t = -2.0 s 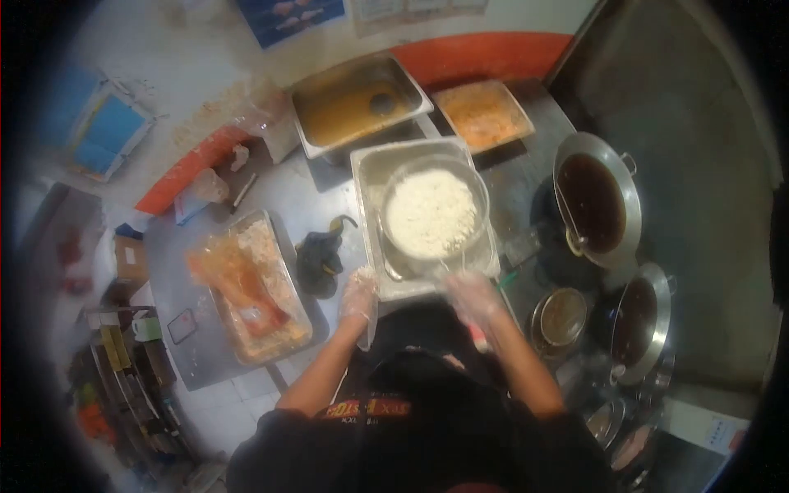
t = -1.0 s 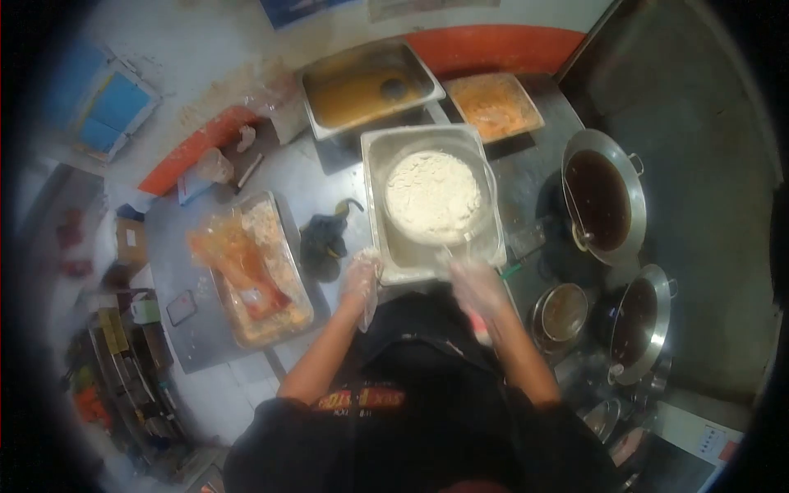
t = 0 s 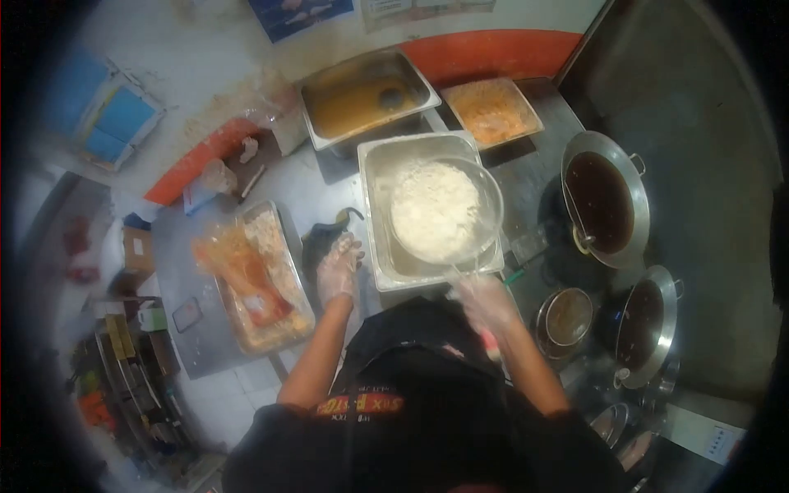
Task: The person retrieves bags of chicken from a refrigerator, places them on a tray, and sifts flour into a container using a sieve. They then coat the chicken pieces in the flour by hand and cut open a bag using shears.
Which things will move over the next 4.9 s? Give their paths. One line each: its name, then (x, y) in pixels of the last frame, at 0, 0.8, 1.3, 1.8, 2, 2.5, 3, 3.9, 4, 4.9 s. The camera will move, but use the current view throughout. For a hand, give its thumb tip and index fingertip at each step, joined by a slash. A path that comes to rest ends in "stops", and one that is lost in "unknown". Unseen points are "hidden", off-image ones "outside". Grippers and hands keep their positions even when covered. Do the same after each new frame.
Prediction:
metal flour sieve with red handle: (446, 211) (443, 204) (441, 195) (440, 200) (447, 208) (447, 202) (440, 191) (446, 211) (434, 193) (450, 203)

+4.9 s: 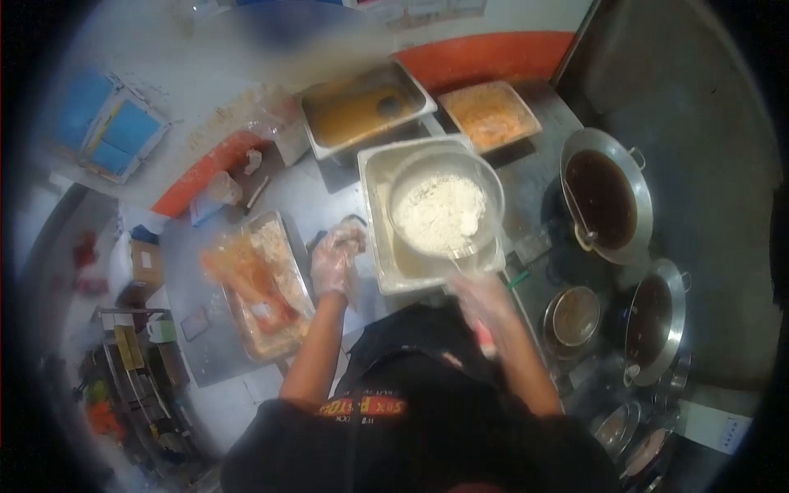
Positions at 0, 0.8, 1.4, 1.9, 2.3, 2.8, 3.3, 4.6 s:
metal flour sieve with red handle: (448, 203) (432, 194) (438, 207) (451, 206) (446, 206) (448, 204) (448, 204) (440, 199)
left hand: (352, 242)/(353, 229) (350, 238)/(352, 233) (448, 205)/(444, 198) (470, 220)/(470, 209) (465, 222)/(463, 210) (442, 209)/(440, 202) (449, 213)/(447, 206) (379, 209)/(378, 201)

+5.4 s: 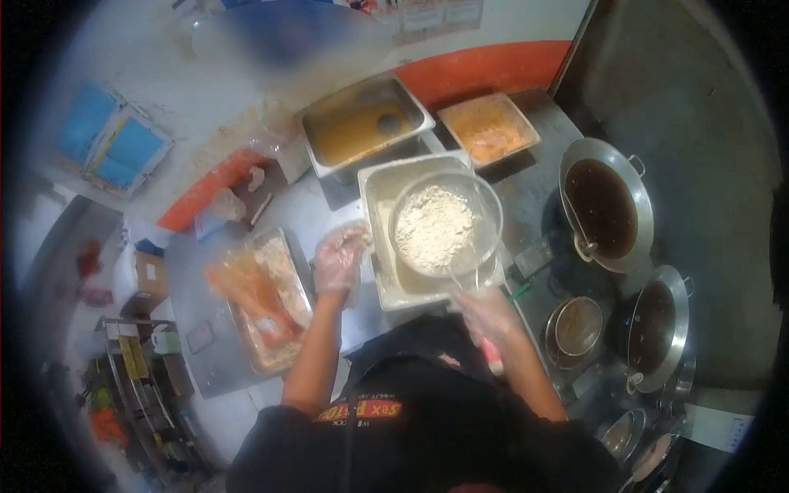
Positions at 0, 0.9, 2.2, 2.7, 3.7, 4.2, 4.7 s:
metal flour sieve with red handle: (446, 224) (447, 224) (441, 214) (437, 207) (433, 211) (433, 217) (435, 221)
left hand: (363, 239)/(363, 230) (380, 242)/(379, 229) (365, 241)/(364, 228) (367, 242)/(367, 233) (361, 243)/(358, 233) (354, 239)/(352, 231) (352, 242)/(347, 232)
right hand: (456, 287)/(460, 306) (450, 280)/(453, 295) (453, 290)/(448, 289) (449, 284)/(454, 299) (438, 279)/(436, 285) (443, 285)/(445, 295) (443, 281)/(440, 285)

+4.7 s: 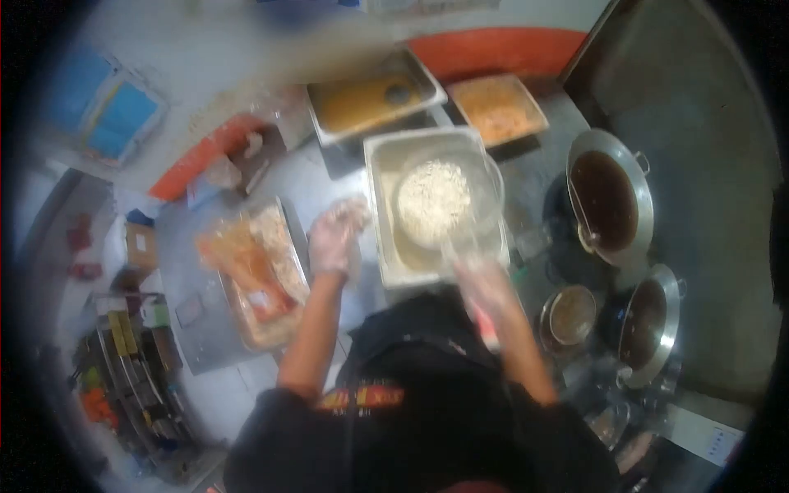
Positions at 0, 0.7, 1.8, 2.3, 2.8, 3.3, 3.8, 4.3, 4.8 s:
metal flour sieve with red handle: (448, 197) (440, 189) (456, 214) (459, 214) (456, 204) (454, 200) (446, 186) (459, 192) (490, 198)
left hand: (359, 214)/(354, 203) (329, 235)/(329, 226) (328, 224)/(325, 212) (317, 217)/(313, 205) (333, 219)/(333, 206) (315, 208)/(313, 201) (333, 204)/(331, 198) (411, 297)/(418, 298) (508, 287)/(508, 276)
right hand: (453, 260)/(448, 264) (459, 258)/(454, 258) (471, 278)/(477, 295) (470, 280)/(470, 293) (465, 274)/(469, 285) (462, 264)/(464, 278) (468, 260)/(463, 269) (467, 260)/(471, 281) (488, 274)/(478, 284)

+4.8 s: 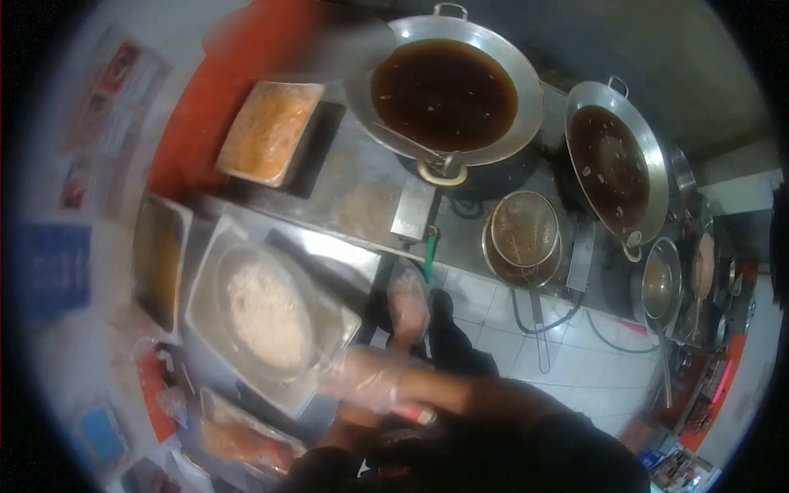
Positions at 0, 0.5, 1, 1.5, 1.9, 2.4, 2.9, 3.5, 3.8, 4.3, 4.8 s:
metal flour sieve with red handle: (263, 308) (268, 312) (295, 291) (287, 292) (291, 287) (294, 288) (303, 290) (296, 288) (300, 286) (289, 296) (232, 322)
gas burner valve knob: (433, 232) (433, 232) (428, 248) (425, 246) (440, 249) (432, 250) (420, 248) (419, 248) (424, 248) (425, 248) hidden
left hand: (420, 289)/(411, 279) (405, 250)/(400, 244) (398, 240)/(405, 241) (402, 246)/(400, 249) (416, 250)/(417, 252) (408, 245)/(413, 248) (400, 247)/(407, 247) (406, 246)/(412, 245) (411, 248)/(417, 246) (404, 292)/(410, 294) (322, 429)/(332, 432)
right hand: (325, 387)/(337, 388) (341, 396)/(332, 388) (357, 384)/(339, 374) (339, 383)/(319, 373) (343, 380)/(324, 372) (342, 375)/(327, 367) (348, 377)/(334, 367) (343, 381)/(328, 370) (349, 380)/(332, 367) (356, 374)/(354, 371) (310, 393)/(331, 397)

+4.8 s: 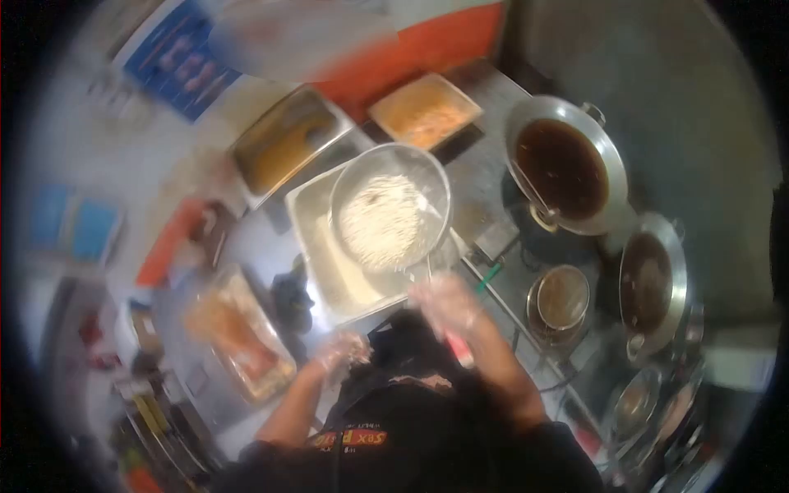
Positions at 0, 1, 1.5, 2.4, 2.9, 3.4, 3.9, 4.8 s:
metal flour sieve with red handle: (391, 207) (357, 234) (337, 227) (355, 244) (360, 254) (354, 245) (352, 239) (357, 248)
left hand: (361, 342)/(364, 350) (271, 311)/(279, 311) (260, 295)/(262, 299) (266, 282)/(271, 282) (267, 289)/(273, 284) (275, 301)/(277, 292) (278, 300)/(278, 294) (271, 302)/(273, 293)
right hand: (412, 290)/(419, 306) (392, 299)/(392, 298) (381, 296)/(389, 307) (387, 307)/(387, 314) (385, 304)/(390, 311) (385, 309)/(389, 318) (386, 309)/(387, 316) (381, 313)/(379, 305)

